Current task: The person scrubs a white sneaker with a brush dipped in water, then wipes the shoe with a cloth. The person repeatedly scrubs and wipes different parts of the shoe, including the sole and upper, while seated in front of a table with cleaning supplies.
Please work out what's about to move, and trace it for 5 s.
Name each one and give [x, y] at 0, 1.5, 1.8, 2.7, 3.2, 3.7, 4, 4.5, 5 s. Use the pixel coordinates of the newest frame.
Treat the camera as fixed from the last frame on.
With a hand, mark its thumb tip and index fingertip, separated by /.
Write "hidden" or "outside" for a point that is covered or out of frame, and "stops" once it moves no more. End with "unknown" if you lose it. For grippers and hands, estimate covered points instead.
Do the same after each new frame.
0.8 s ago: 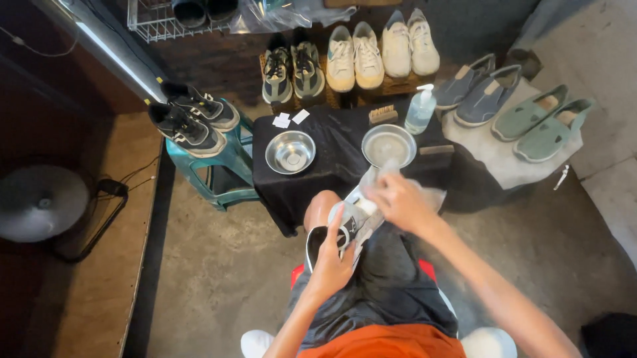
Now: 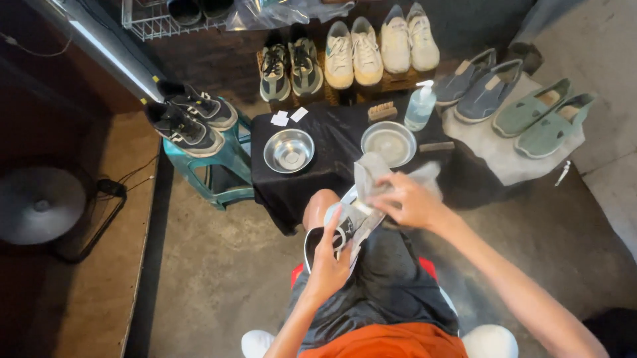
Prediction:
white and grey high-top sneaker with black swoosh: [346, 222] [356, 216] [353, 227] [347, 227] [354, 204] [360, 190] [352, 192] [344, 204] [329, 202]
grey wiping cloth: [392, 179] [403, 191] [382, 169] [413, 199] [389, 235] [386, 229] [422, 195] [395, 221] [370, 227]
left hand: [348, 242]/[338, 208] [350, 252]/[347, 219] [353, 260]/[358, 229] [324, 237]/[308, 205] [309, 213]/[273, 142] [305, 123]/[302, 123] [313, 111]/[325, 127] [332, 165]/[330, 141] [322, 184]/[322, 159]
right hand: [374, 206]/[366, 203] [407, 156]/[399, 159] [363, 187]/[356, 185] [389, 153]/[385, 154] [393, 199]/[402, 167] [392, 211]/[421, 162] [354, 238]/[408, 183] [344, 268]/[350, 233] [371, 192]/[375, 176]

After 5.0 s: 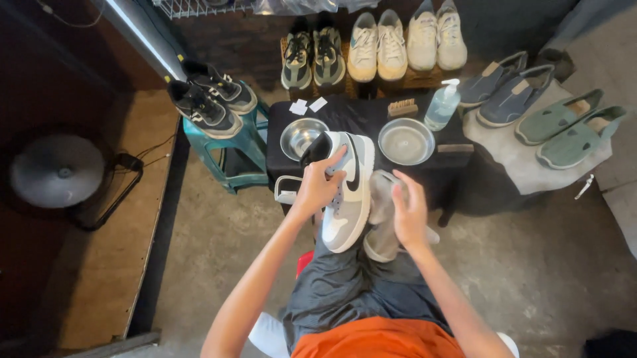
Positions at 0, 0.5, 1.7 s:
left hand: [341, 174]/[343, 148] [335, 175]/[330, 149] [333, 176]/[327, 153]
right hand: [390, 186]/[395, 170] [354, 262]/[341, 251] [345, 238]/[330, 225]

